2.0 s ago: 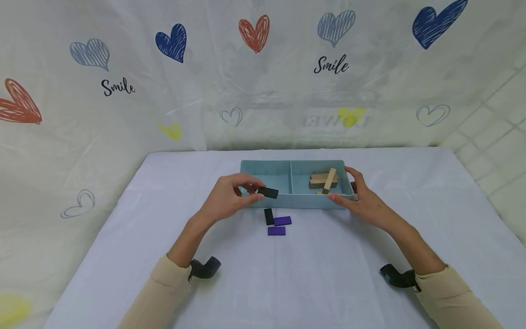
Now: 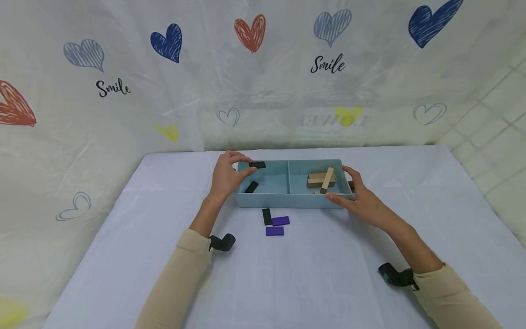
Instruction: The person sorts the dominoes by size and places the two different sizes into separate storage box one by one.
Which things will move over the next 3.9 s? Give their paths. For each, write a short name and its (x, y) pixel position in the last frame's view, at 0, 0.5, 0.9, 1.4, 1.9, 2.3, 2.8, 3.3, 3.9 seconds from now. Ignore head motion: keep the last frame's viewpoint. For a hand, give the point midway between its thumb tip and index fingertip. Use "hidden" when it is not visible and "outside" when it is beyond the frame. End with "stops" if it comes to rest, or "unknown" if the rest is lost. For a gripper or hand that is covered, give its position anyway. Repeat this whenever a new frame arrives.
black domino: (257, 164) (259, 177) stops
left hand: (260, 166) (258, 166) (258, 170) (260, 176) (262, 186) (262, 191) (267, 200) (270, 214) (272, 221)

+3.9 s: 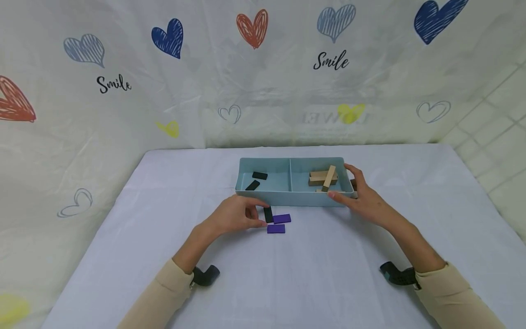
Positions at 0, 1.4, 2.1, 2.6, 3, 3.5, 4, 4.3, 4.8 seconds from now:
black domino: (268, 215) (267, 217) (267, 209) (268, 198) (265, 190) (263, 182) (261, 172) (260, 169) (263, 169)
left hand: (274, 218) (275, 219) (276, 212) (276, 201) (274, 192) (272, 184) (270, 174) stops

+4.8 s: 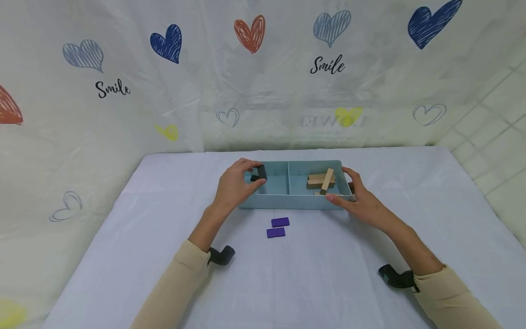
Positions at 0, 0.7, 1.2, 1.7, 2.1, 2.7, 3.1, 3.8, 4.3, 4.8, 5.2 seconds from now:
black domino: (261, 172) (268, 186) stops
purple domino: (275, 232) (275, 232) (275, 232) (275, 232) (275, 232) (275, 232) (275, 232) (276, 232) (274, 230) (273, 221) (274, 209)
left hand: (270, 174) (269, 175) (275, 184) (277, 197) (277, 209) (279, 226) (280, 232) (278, 235) (276, 230) (275, 224) (275, 214)

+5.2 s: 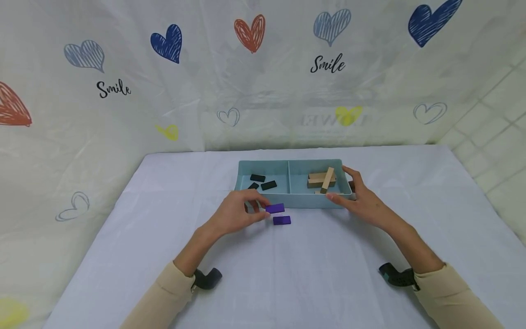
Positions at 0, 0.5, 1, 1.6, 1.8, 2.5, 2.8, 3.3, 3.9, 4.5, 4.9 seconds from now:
purple domino: (275, 208) (275, 193) (274, 182) (272, 175) (272, 171) (272, 170) (271, 170) (274, 178) stops
left hand: (276, 213) (276, 197) (277, 186) (275, 177) (274, 174) (275, 172) (274, 171) (274, 169) (282, 172) (282, 183) (284, 190)

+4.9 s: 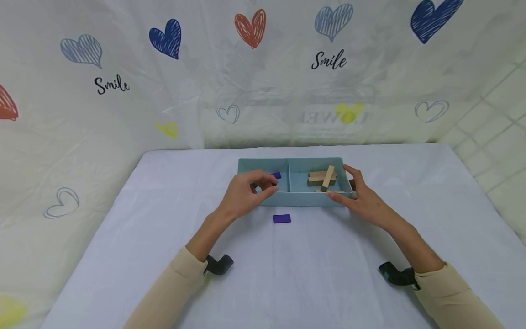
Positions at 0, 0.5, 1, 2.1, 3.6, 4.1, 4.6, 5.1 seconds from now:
purple domino: (282, 218) (282, 218) (282, 218) (284, 224) (289, 213) (290, 198) (279, 176) (274, 169)
left hand: (284, 188) (286, 198) (288, 211) (292, 225) (297, 216) (298, 201) (288, 179) (283, 171)

